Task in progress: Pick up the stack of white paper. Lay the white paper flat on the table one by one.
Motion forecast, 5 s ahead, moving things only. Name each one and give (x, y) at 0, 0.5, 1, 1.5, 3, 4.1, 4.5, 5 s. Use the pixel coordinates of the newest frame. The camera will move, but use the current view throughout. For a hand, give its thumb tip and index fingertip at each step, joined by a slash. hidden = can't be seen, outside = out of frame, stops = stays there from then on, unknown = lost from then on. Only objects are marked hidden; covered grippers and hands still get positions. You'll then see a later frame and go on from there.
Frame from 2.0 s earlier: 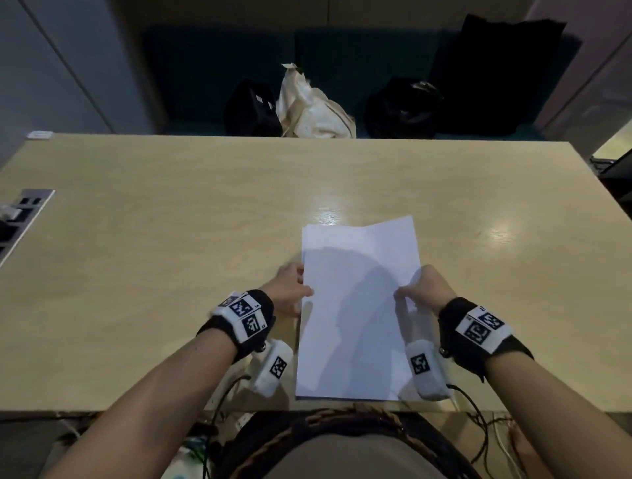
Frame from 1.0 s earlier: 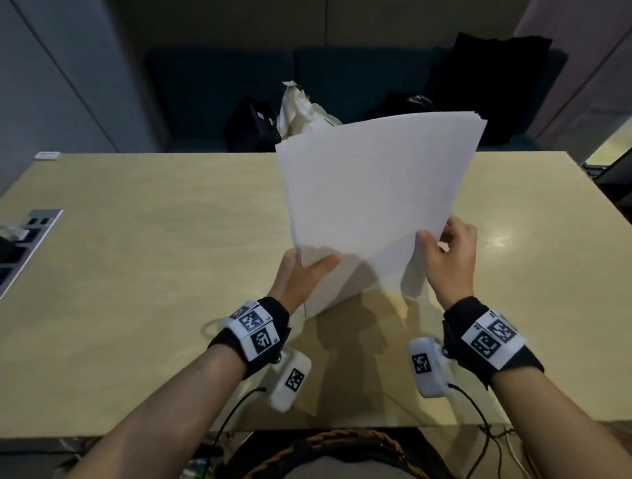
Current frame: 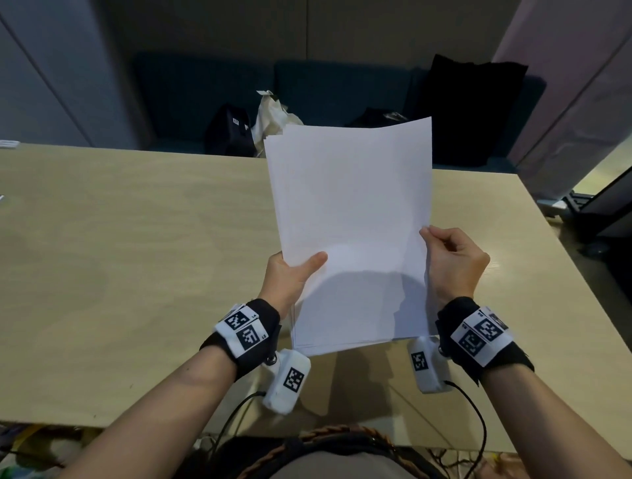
stack of white paper: (355, 237) (368, 237) (335, 233) (341, 229) (373, 240) (364, 228) (310, 227) (286, 229)
white paper sheet: hidden hidden (438, 209) (454, 225) (490, 223) (497, 223) stops
white paper sheet: hidden hidden hidden hidden hidden hidden (395, 200) (374, 223)
left hand: (324, 253)/(319, 246) (339, 247)/(333, 243) (311, 241)/(307, 238) (316, 235)/(310, 232) (345, 243)/(340, 239) (334, 230)/(327, 228) (290, 232)/(284, 231) (265, 236)/(258, 235)
right hand: (424, 230)/(425, 225) (433, 226)/(433, 224) (501, 216)/(495, 213) (454, 243)/(459, 229) (480, 257)/(489, 246) (429, 214)/(430, 215) (446, 207)/(440, 216) (412, 222)/(417, 211)

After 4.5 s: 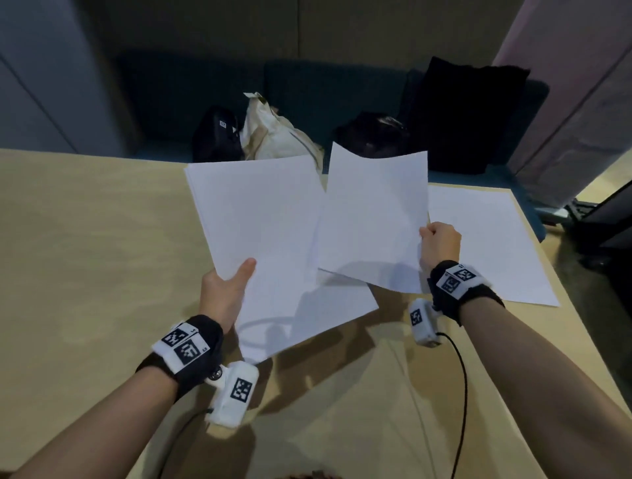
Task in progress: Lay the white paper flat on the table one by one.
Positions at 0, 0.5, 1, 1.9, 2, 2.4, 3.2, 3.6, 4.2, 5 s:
stack of white paper: (275, 252) (249, 253) (266, 263) (255, 254) (250, 253) (216, 249) (181, 240) (133, 241) (90, 234) (107, 241)
white paper sheet: (375, 217) (355, 241) (375, 229) stops
white paper sheet: hidden hidden hidden hidden hidden hidden hidden (241, 195) (279, 217) (267, 218)
left hand: (252, 258)/(248, 255) (224, 261)/(220, 258) (236, 270)/(233, 261) (229, 261)/(225, 255) (223, 259)/(218, 253) (186, 256)/(184, 251) (151, 243)/(158, 251) (116, 242)/(123, 248) (63, 243)/(67, 244) (80, 250)/(84, 253)
right hand: (428, 229)/(421, 238) (392, 243)/(399, 230) (359, 269)/(368, 248) (315, 244)/(322, 236) (309, 249)/(319, 232) (287, 231)/(292, 228) (258, 223)/(255, 224) (289, 205)/(286, 205) (318, 220)/(325, 217) (239, 256)/(251, 239)

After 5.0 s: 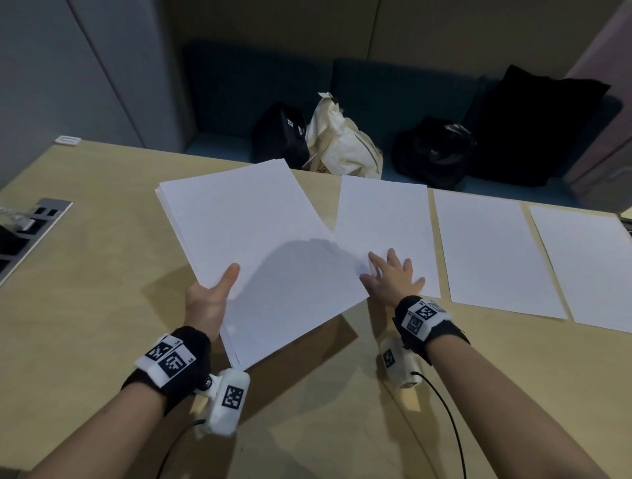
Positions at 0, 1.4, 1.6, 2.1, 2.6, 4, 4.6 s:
stack of white paper: (259, 257) (248, 244) (219, 257) (142, 250) (162, 251) (194, 253) (222, 268)
white paper sheet: hidden hidden (272, 207) (289, 207) stops
left hand: (237, 265)/(237, 267) (219, 256)/(215, 254) (200, 261)/(197, 260) (120, 266)/(120, 269) (139, 266)/(139, 270) (169, 268)/(165, 266) (194, 287)/(186, 284)
right hand: (363, 273)/(369, 254) (330, 225)/(330, 226) (345, 207)/(343, 213) (333, 219)/(338, 223) (321, 238)/(335, 227) (268, 249)/(275, 234) (318, 221)/(316, 230)

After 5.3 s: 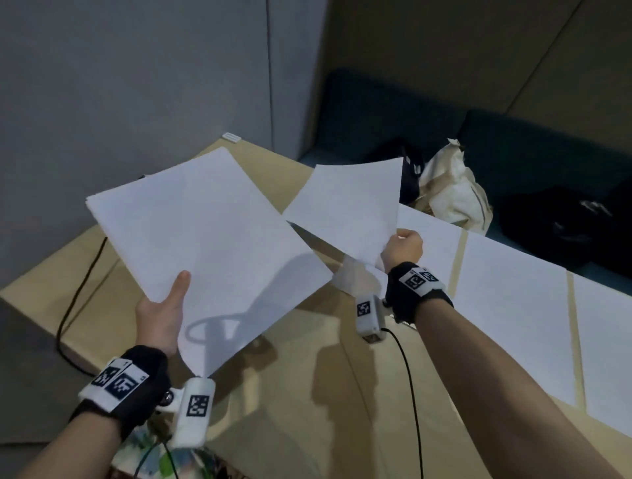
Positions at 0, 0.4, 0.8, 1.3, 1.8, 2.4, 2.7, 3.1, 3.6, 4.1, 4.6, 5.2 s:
stack of white paper: (205, 255) (202, 258) (218, 263) (219, 266) (218, 266) (218, 266) (231, 265) (311, 266) (393, 296) (415, 310) (408, 307) (372, 303)
white paper sheet: (351, 205) (310, 213) (297, 206) (308, 203) (308, 204) (310, 204) (295, 234) stops
white paper sheet: hidden hidden hidden hidden hidden hidden hidden hidden hidden (393, 402) (244, 383) (205, 381)
left hand: (188, 273)/(183, 275) (179, 271)/(177, 272) (194, 274)/(194, 276) (193, 276)/(192, 276) (193, 277)/(192, 278) (192, 277)/(191, 275) (203, 274)/(200, 270) (269, 259)/(273, 262) (335, 290)/(325, 303) (327, 309)/(321, 316) (197, 318)/(181, 341) (261, 350)/(246, 305)
right hand: (398, 238)/(395, 234) (354, 241)/(355, 233) (319, 263)/(312, 254) (314, 258)/(310, 259) (315, 261)/(309, 263) (312, 260)/(305, 260) (323, 240)/(319, 244) (362, 278)/(366, 279) (445, 312)/(440, 308) (472, 341)/(466, 336) (449, 347)/(445, 339) (406, 340)/(409, 332)

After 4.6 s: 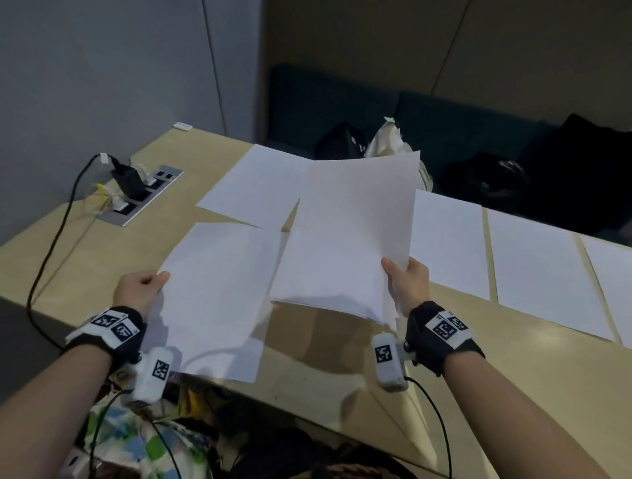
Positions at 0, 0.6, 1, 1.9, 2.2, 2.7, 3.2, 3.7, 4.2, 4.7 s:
stack of white paper: (351, 237) (322, 240) (338, 233) (340, 237) (339, 237) (341, 238) (341, 239) (326, 237) (342, 236) (394, 239)
white paper sheet: (212, 296) (191, 292) (177, 292) (176, 287) (176, 288) (181, 288) (179, 286) (172, 282) stops
left hand: (167, 274)/(154, 290) (229, 293)/(212, 261) (208, 300)/(201, 258) (203, 294)/(193, 254) (204, 294)/(195, 254) (209, 294)/(200, 255) (206, 295)/(197, 253) (226, 234)/(217, 220) (287, 227)/(281, 216) (320, 222)/(313, 231)
right hand: (385, 261)/(383, 259) (351, 263)/(355, 260) (363, 261)/(366, 257) (368, 264)/(368, 260) (366, 263)/(371, 259) (369, 264)/(372, 261) (368, 266)/(372, 262) (358, 260)/(361, 256) (376, 262)/(377, 257) (429, 265)/(428, 261)

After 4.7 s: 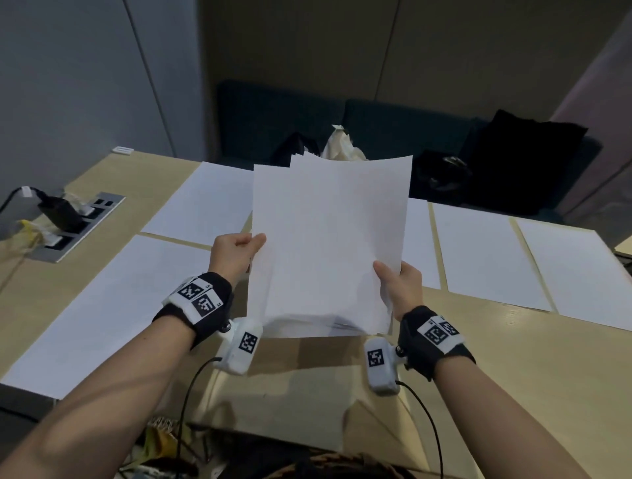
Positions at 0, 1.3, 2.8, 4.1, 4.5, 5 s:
stack of white paper: (341, 242) (391, 263) (398, 292) (422, 283) (505, 297) (506, 312)
white paper sheet: (272, 249) (246, 341) (255, 341) (229, 329) stops
white paper sheet: hidden hidden hidden (373, 301) (399, 368) (392, 371)
left hand: (265, 234)/(261, 243) (282, 354)/(271, 306) (292, 356)/(279, 307) (360, 281)/(344, 271) (362, 332)/(350, 321) (355, 339)/(355, 312)
right hand: (376, 264)/(377, 259) (416, 293)/(418, 285) (432, 319)/(433, 313) (465, 310)/(463, 309) (539, 330)/(535, 326) (546, 345)/(541, 340)

